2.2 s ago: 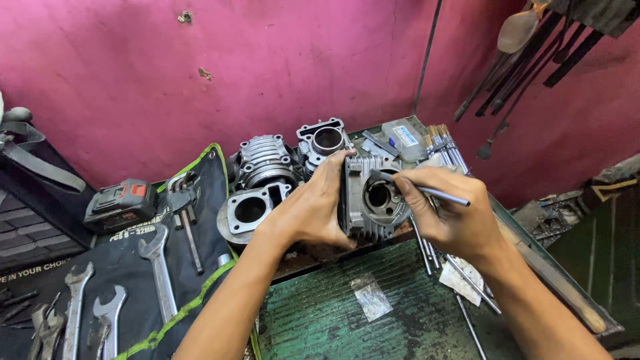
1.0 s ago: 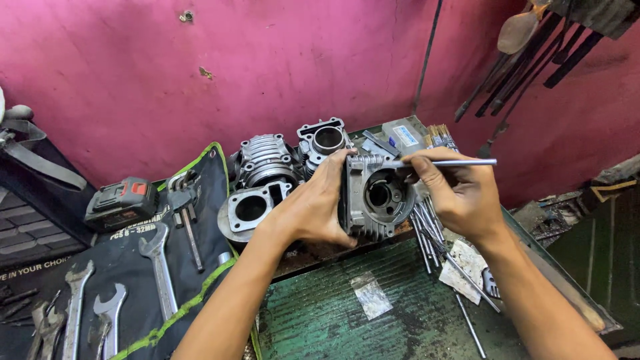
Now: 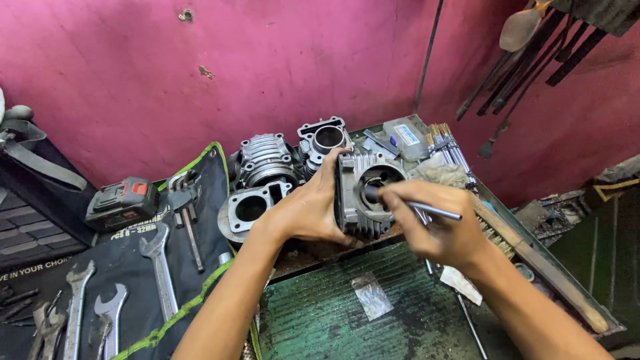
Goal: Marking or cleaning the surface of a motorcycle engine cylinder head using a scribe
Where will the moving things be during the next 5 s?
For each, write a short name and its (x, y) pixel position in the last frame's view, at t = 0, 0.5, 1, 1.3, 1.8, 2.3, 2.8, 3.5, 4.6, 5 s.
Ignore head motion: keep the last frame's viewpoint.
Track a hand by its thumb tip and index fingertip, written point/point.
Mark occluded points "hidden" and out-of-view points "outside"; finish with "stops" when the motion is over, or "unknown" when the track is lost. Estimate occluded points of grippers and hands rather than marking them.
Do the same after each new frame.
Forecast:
grey finned cylinder head: (370, 194) (372, 193) (376, 198) (375, 198) (377, 199) (380, 201) (364, 191) (349, 191) (360, 205) (372, 200)
slim silver brush-like scribe: (414, 204) (436, 172) (426, 172) (432, 173) (439, 178) (432, 180) (427, 184) (453, 166) (461, 163) (478, 168)
left hand: (362, 249)/(352, 150) (355, 243)/(350, 147) (357, 248)/(357, 150) (356, 248)/(356, 150) (355, 250)/(357, 151) (355, 253)/(359, 152) (347, 242)/(340, 145) (351, 244)/(331, 148) (335, 249)/(384, 160) (382, 251)/(359, 146)
right hand: (388, 194)/(378, 199) (415, 161)/(407, 164) (407, 162)/(400, 163) (411, 163)/(402, 166) (412, 171)/(403, 178) (413, 168)/(401, 169) (404, 174)/(397, 182) (441, 150)/(425, 152) (451, 148)/(438, 148) (466, 151)/(450, 148)

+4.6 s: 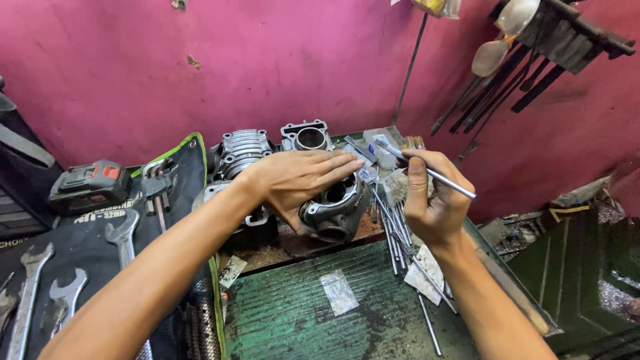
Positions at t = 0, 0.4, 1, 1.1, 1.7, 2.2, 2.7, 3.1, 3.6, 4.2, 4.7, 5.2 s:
grey finned cylinder head: (333, 204) (344, 198) (342, 193) (339, 193) (335, 191) (336, 193) (340, 195) (337, 196) (329, 194) (329, 194) (327, 195) (332, 187)
slim silver brush-like scribe: (425, 168) (439, 173) (415, 174) (397, 178) (347, 203) (400, 187) (433, 163) (415, 174) (405, 168) (398, 181) (419, 175) (401, 180)
left hand: (306, 245)/(358, 162) (350, 248)/(335, 146) (335, 236)/(327, 136) (337, 235)/(315, 134) (336, 227)/(302, 172) (338, 228)/(302, 161) (323, 243)/(323, 188) (310, 241)/(310, 185) (311, 241)/(303, 174) (312, 238)/(302, 179) (320, 236)/(301, 177) (323, 212)/(310, 154)
right hand: (417, 154)/(406, 153) (429, 157)/(415, 153) (396, 162)/(384, 168) (377, 171)/(369, 171) (333, 199)/(330, 200) (371, 182)/(367, 193) (412, 156)/(403, 170) (384, 172)/(381, 183) (383, 167)/(379, 181) (377, 175)/(374, 188) (402, 162)/(393, 172) (380, 171)/(374, 165)

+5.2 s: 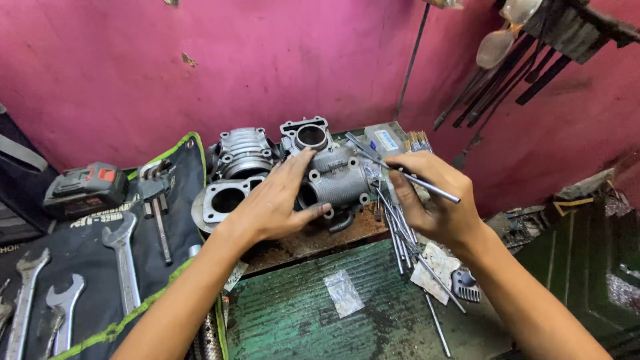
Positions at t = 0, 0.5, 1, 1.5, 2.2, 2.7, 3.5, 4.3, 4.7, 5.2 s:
slim silver brush-like scribe: (412, 178) (391, 200) (394, 218) (389, 208) (395, 201) (403, 204) (394, 206) (387, 204) (389, 208) (394, 204)
left hand: (329, 211)/(314, 151) (326, 230)/(309, 154) (328, 228)/(308, 160) (325, 234)/(310, 163) (327, 239)/(316, 163) (326, 237)/(316, 162) (327, 239)/(313, 163) (323, 252)/(312, 164) stops
right hand: (389, 168)/(383, 162) (373, 189)/(366, 176) (372, 207)/(361, 194) (374, 204)/(365, 195) (378, 193)/(368, 183) (381, 196)/(370, 186) (376, 195)/(366, 191) (368, 196)/(358, 186) (373, 202)/(363, 194) (376, 193)/(365, 186)

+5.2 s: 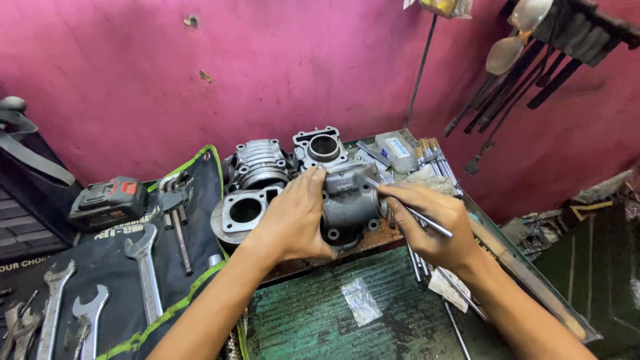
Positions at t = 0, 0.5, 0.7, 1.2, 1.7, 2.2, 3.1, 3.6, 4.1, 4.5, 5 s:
slim silver brush-like scribe: (409, 210) (409, 207) (405, 214) (404, 206) (396, 213) (407, 199) (407, 205) (404, 206) (404, 204) (402, 203) (405, 208)
right hand: (391, 199)/(379, 193) (392, 200)/(379, 193) (387, 208)/(379, 203) (387, 199)/(374, 193) (375, 206)/(362, 197) (389, 189)/(379, 186) (385, 197)/(376, 194) (384, 197)/(372, 195) (385, 196)/(372, 189) (384, 196)/(370, 192) (385, 201)/(371, 197)

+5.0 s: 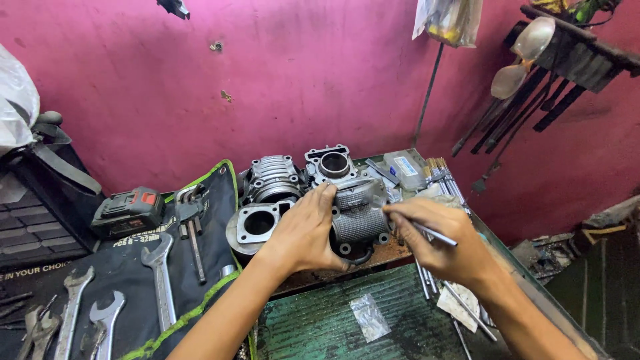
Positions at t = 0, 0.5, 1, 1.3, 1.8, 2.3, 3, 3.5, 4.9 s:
slim silver brush-like scribe: (414, 223) (403, 222) (414, 222) (416, 225) (414, 214) (410, 226) (420, 211) (414, 217) (422, 212)
right hand: (395, 216)/(382, 212) (390, 220)/(376, 211) (395, 215)/(381, 208) (396, 219)/(383, 215) (399, 212)/(391, 193) (396, 226)/(383, 217) (404, 209)/(393, 200) (397, 212)/(384, 204) (404, 208)/(392, 196)

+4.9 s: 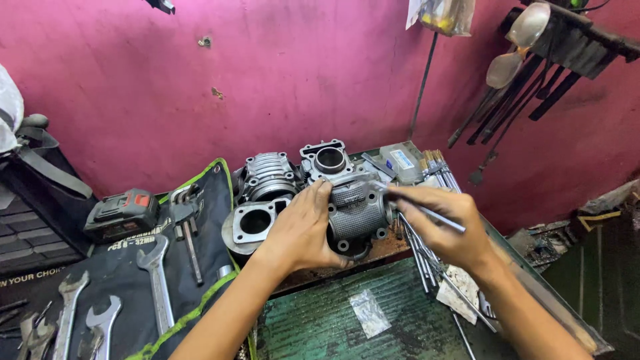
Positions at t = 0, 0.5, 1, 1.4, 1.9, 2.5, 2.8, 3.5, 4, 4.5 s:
slim silver brush-like scribe: (419, 207) (422, 205) (415, 212) (421, 225) (415, 219) (415, 223) (415, 223) (419, 219) (418, 226) (409, 231)
right hand: (401, 203)/(388, 191) (407, 201)/(396, 191) (397, 206)/(383, 195) (403, 222)/(393, 213) (402, 214)/(385, 203) (399, 218)/(384, 207) (400, 218)/(386, 207) (406, 214)/(395, 206) (403, 222)/(390, 214) (391, 229)/(381, 211)

